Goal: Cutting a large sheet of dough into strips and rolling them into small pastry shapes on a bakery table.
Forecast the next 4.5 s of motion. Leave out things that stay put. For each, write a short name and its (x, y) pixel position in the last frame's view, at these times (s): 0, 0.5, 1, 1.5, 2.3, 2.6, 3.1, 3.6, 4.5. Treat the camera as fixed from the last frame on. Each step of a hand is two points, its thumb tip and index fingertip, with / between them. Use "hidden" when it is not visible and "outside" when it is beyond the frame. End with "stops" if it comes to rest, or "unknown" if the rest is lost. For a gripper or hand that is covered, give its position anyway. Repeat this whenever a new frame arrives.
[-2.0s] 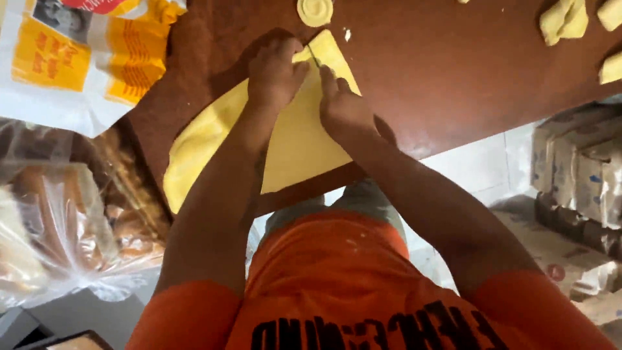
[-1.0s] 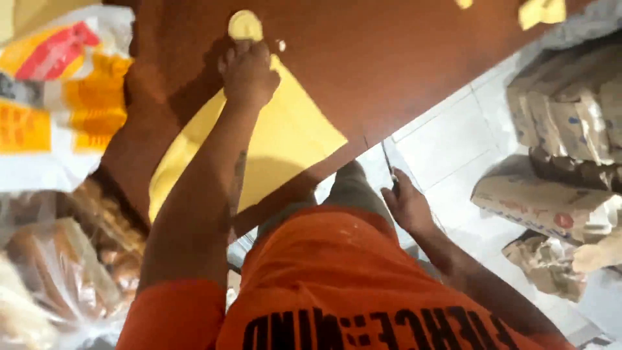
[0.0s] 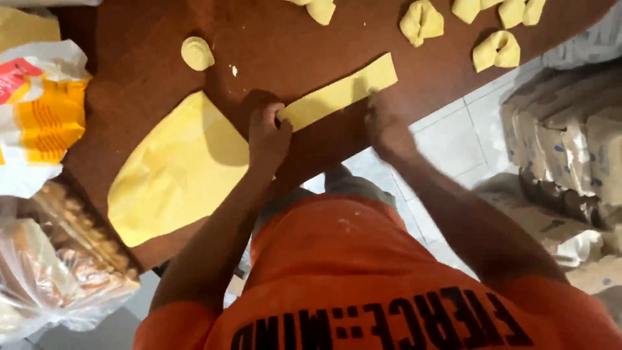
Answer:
small black-handled knife: (371, 101) (353, 100) (348, 105) (357, 124) hidden hidden (427, 105) stops
yellow dough strip piece: (309, 109) (289, 117) (289, 117) (325, 107) (336, 121) (345, 118) outside hidden hidden
yellow dough strip piece: (369, 79) (372, 79) (372, 79) (372, 79) (372, 79) (372, 79) (372, 79) (358, 86) (377, 158)
left hand: (290, 120)/(285, 105) (338, 103)/(340, 98) (325, 107)/(332, 99) (319, 108)/(320, 86) (322, 130)/(323, 115) (342, 126)/(335, 111) (280, 6)/outside (337, 93)/(325, 70) (360, 170)/(365, 152)
right hand: (370, 120)/(373, 101) (352, 130)/(348, 100) (348, 138)/(342, 106) (357, 148)/(350, 139) (347, 133)/(343, 109) (357, 101)/(353, 103) outside/(372, 3) (360, 86)/(362, 71) (380, 141)/(374, 138)

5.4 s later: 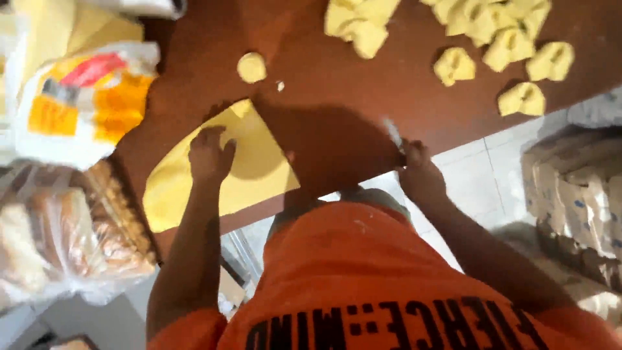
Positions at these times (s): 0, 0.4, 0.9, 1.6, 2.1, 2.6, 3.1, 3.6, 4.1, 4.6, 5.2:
small black-handled knife: (398, 142) (304, 162) (204, 133) (234, 177) (372, 232) (474, 190) (489, 176) (471, 200) (420, 226) (407, 177) (342, 128)
yellow dough strip piece: hidden hidden hidden (256, 128) (256, 128) (256, 128) (256, 128) (256, 128) (267, 145) (323, 128) (317, 127)
yellow dough strip piece: hidden hidden hidden (282, 169) (282, 169) (282, 169) (282, 169) (282, 169) (284, 178) (373, 117) (368, 115)
left hand: (234, 142)/(225, 128) (225, 127)/(220, 108) (234, 127)/(228, 114) (242, 129)/(240, 102) (263, 180)/(267, 165) (324, 161)/(336, 138) (303, 147)/(306, 110) (254, 119)/(242, 106) (272, 134)/(267, 122) (308, 125)/(307, 114) (296, 123)/(296, 114)
right hand: (396, 170)/(404, 144) (337, 172)/(340, 159) (252, 148)/(245, 127) (276, 199)/(267, 179) (372, 245)/(386, 231) (464, 201)/(469, 188) (479, 183)/(480, 171) (462, 213)/(469, 203) (415, 235)/(426, 228) (399, 191)/(414, 174) (350, 165)/(347, 140)

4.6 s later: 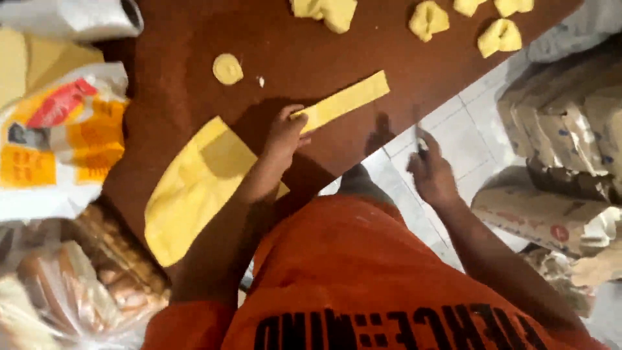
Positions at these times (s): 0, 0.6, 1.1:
small black-handled knife: (420, 139) (338, 109) (321, 103)
yellow dough strip piece: (319, 114) (310, 115) (339, 129)
left hand: (304, 114)/(298, 105) (289, 117)/(285, 108) (317, 122)/(325, 112)
right hand: (412, 157)/(421, 136) (353, 146)/(345, 121) (351, 146)/(363, 107)

